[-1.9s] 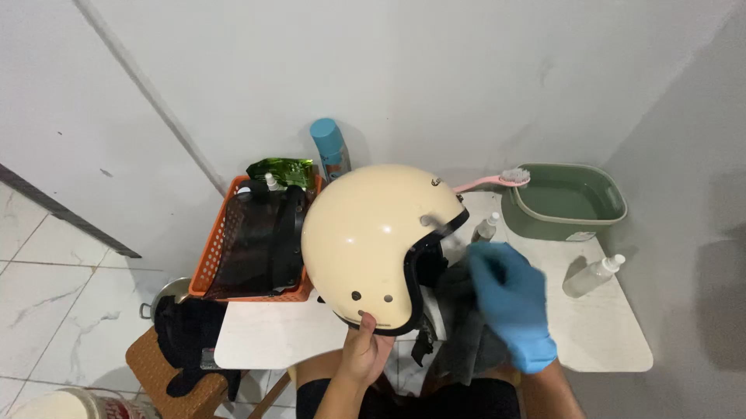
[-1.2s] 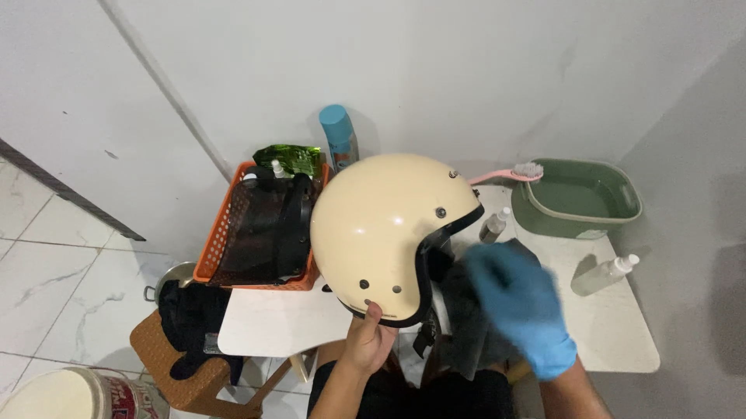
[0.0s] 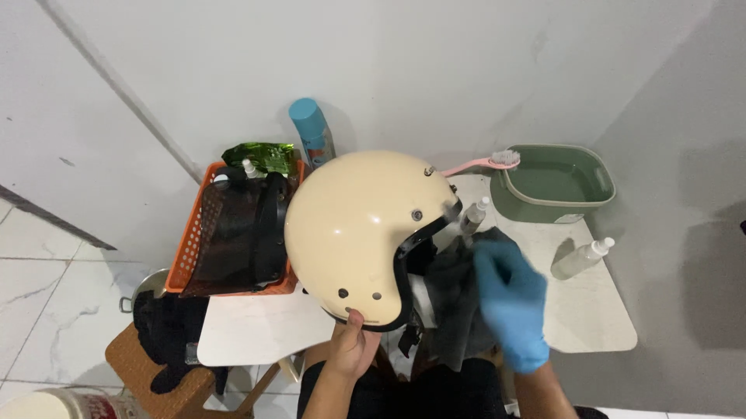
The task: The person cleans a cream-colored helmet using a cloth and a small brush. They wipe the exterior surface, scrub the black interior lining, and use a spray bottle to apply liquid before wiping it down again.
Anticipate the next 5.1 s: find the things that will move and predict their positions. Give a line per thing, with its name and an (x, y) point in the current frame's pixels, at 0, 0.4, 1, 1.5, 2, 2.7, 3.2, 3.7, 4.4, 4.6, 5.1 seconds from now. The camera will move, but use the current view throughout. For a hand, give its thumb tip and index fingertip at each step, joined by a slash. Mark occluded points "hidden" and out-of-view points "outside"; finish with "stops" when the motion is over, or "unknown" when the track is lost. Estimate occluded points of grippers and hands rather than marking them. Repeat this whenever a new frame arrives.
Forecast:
cream helmet: (364, 235) (368, 233) (370, 231) (372, 232) (368, 236) (371, 238) (367, 242) (368, 242) (372, 234) (372, 229) (375, 222)
small clear toothbrush: (463, 229) (421, 283) (430, 270) (426, 262) (463, 233) (459, 229) (448, 239) (439, 247) (452, 241) (442, 254) (450, 230)
right hand: (481, 257)/(474, 250) (441, 297)/(433, 293) (458, 285)/(453, 275) (454, 280)/(448, 270) (479, 259)/(476, 254) (481, 255)/(477, 250) (473, 268)/(467, 264) (465, 272)/(456, 269) (477, 267)/(471, 258) (468, 275)/(467, 269) (479, 260)/(479, 260)

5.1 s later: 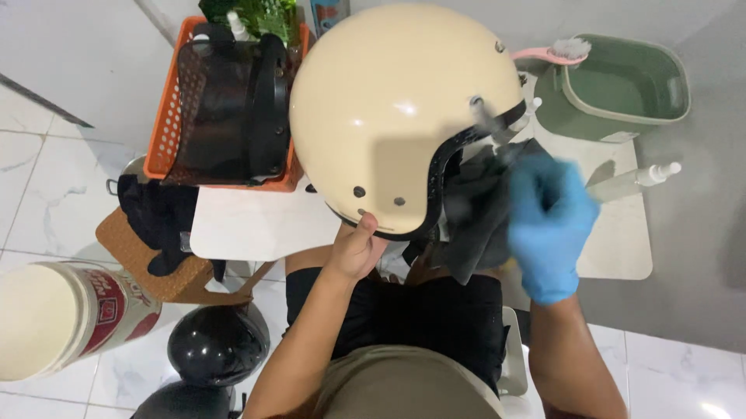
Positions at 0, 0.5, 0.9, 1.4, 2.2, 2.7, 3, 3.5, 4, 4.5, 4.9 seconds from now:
cream helmet: (400, 114) (397, 117) (396, 116) (383, 130) (384, 131) (381, 135) (382, 134) (386, 128) (397, 119) (400, 126) (393, 128)
small clear toothbrush: (495, 132) (516, 127) (507, 135) (506, 140) (510, 87) (502, 102) (491, 113) (475, 138) (437, 170) (417, 186) (414, 180)
left hand: (370, 212)/(379, 170) (373, 217)/(381, 180) (368, 218)/(388, 178) (369, 224)/(373, 180) (374, 214)/(365, 175) (368, 217)/(358, 183) (370, 219)/(364, 182) (373, 215)/(369, 179) (383, 208)/(386, 173) (398, 223)/(399, 190) (392, 221)/(396, 188)
right hand: (524, 172)/(526, 172) (539, 166)/(533, 165) (533, 174)/(527, 168) (536, 164)/(528, 159) (534, 85)/(540, 103) (523, 102)/(534, 112) (511, 112)/(521, 121) (491, 140)/(506, 146) (452, 172)/(459, 175) (444, 178)/(456, 174) (436, 173)/(455, 172)

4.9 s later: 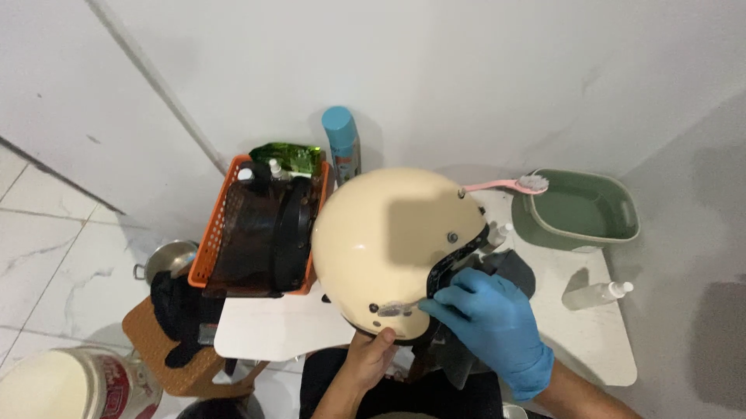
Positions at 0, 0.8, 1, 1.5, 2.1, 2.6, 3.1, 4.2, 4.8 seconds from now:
cream helmet: (393, 249) (395, 246) (395, 244) (395, 245) (397, 247) (390, 250) (384, 254) (378, 256) (368, 251)
small clear toothbrush: (407, 307) (428, 313) (426, 322) (407, 322) (436, 311) (453, 292) (486, 260) (468, 247) (559, 238)
left hand: (391, 331)/(396, 298) (392, 328)/(392, 293) (390, 325)/(388, 288) (402, 333)/(400, 302) (405, 336)/(406, 315) (397, 337)/(395, 299) (388, 339)/(379, 302) (383, 335)/(368, 302) (377, 339)/(362, 307)
right hand: (423, 303)/(438, 301) (442, 316)/(460, 315) (443, 322)/(452, 317) (424, 322)/(433, 319) (448, 313)/(460, 308) (467, 296)/(469, 297) (495, 265)/(499, 268) (482, 251)/(486, 260) (560, 266)/(563, 249)

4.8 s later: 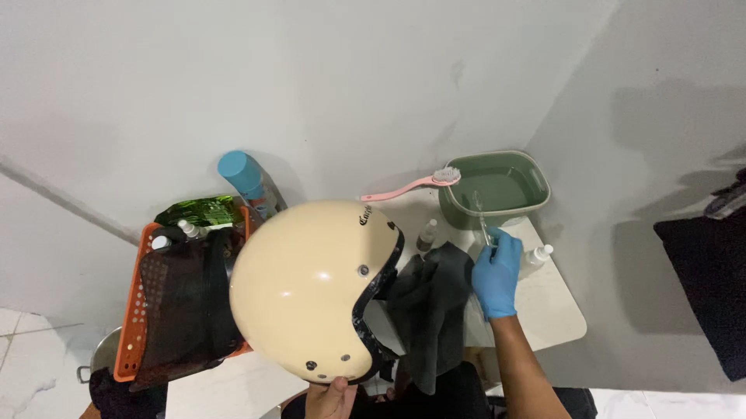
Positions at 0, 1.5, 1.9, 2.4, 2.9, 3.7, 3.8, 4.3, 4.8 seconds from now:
small clear toothbrush: (483, 223) (524, 189) (490, 191) (491, 200) (423, 250) (414, 249) (416, 240) (403, 245) (394, 283)
left hand: (342, 375)/(321, 344) (337, 372)/(311, 350) (334, 374)/(309, 345) (345, 363)/(332, 334) (348, 366)/(336, 326) (343, 368)/(328, 328) (341, 366)/(327, 330) (341, 362)/(321, 326) (346, 362)/(331, 326)
right hand: (491, 249)/(489, 232) (547, 204)/(542, 208) (506, 192)/(505, 191) (509, 209)/(504, 211) (450, 268)/(440, 256) (435, 272)/(429, 261) (437, 270)/(433, 260) (425, 280)/(414, 269) (418, 303)/(399, 294)

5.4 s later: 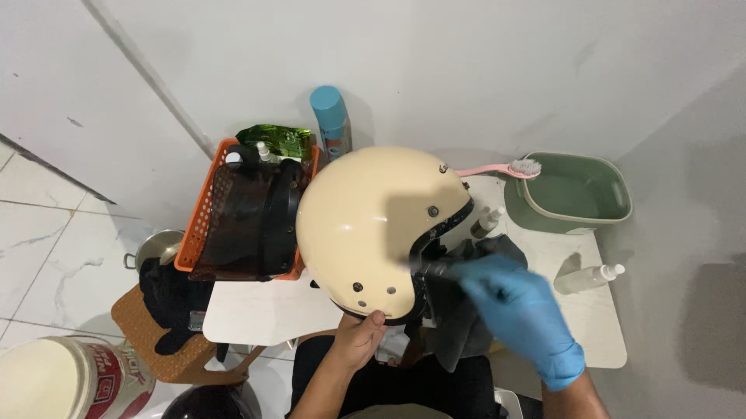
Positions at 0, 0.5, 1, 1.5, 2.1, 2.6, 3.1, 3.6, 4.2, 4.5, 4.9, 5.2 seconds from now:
cream helmet: (378, 230) (380, 230) (381, 226) (387, 229) (387, 233) (385, 229) (381, 231) (375, 231) (370, 230) (363, 239) (350, 236) (357, 232)
small clear toothbrush: (436, 268) (436, 279) (400, 284) (371, 322) (380, 299) (379, 312) (405, 309) (416, 311) (482, 216) (527, 232) (574, 217) (570, 227)
left hand: (380, 313)/(376, 275) (383, 313)/(381, 274) (389, 307)/(390, 284) (396, 319)/(394, 288) (395, 321)/(394, 290) (395, 317)/(396, 288) (389, 317)/(389, 290) (370, 312)/(369, 271) (366, 306)/(356, 269) (360, 314)/(358, 282) (350, 323)/(345, 293) (360, 316)/(349, 280)
right hand: (475, 276)/(463, 263) (462, 296)/(456, 287) (434, 313)/(423, 298) (415, 324)/(407, 310) (418, 312)/(408, 299) (424, 317)/(418, 305) (453, 308)/(439, 301) (458, 316)/(448, 305) (493, 252)/(484, 244) (527, 254)/(524, 243) (567, 242)/(567, 225) (542, 250)/(553, 235)

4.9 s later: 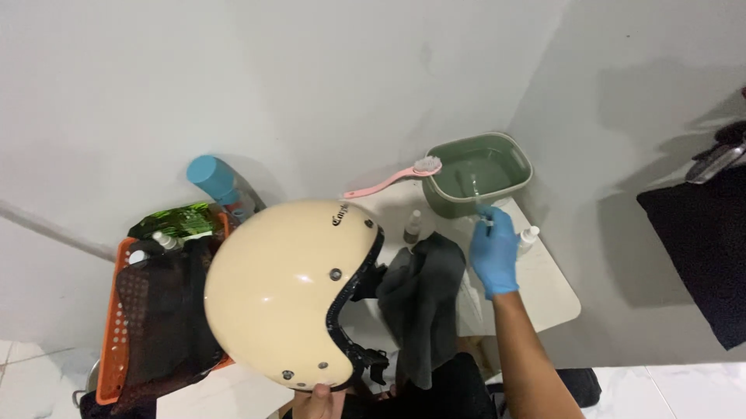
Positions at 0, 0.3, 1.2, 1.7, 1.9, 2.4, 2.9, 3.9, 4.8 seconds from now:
cream helmet: (290, 291) (290, 289) (332, 262) (306, 291) (297, 315) (302, 312) (325, 279) (310, 281) (312, 273)
small clear toothbrush: (479, 203) (482, 211) hidden hidden hidden hidden hidden (476, 253) (476, 253)
dark gray cloth: (422, 306) (422, 306) (422, 306) (422, 306) (422, 306) (422, 306) (422, 306) (344, 247) (337, 354)
small clear spray bottle: (413, 227) (413, 227) (264, 234) (138, 241) (191, 221) hidden hidden hidden hidden
left hand: (318, 383)/(306, 351) (316, 378)/(300, 340) (342, 361)/(342, 322) (325, 376)/(328, 336) (314, 392)/(311, 328) (326, 382)/(322, 325) (356, 363)/(348, 333) (336, 357)/(323, 320) (337, 352)/(331, 322)
right hand: (488, 224)/(482, 208) (471, 238)/(476, 220) unknown

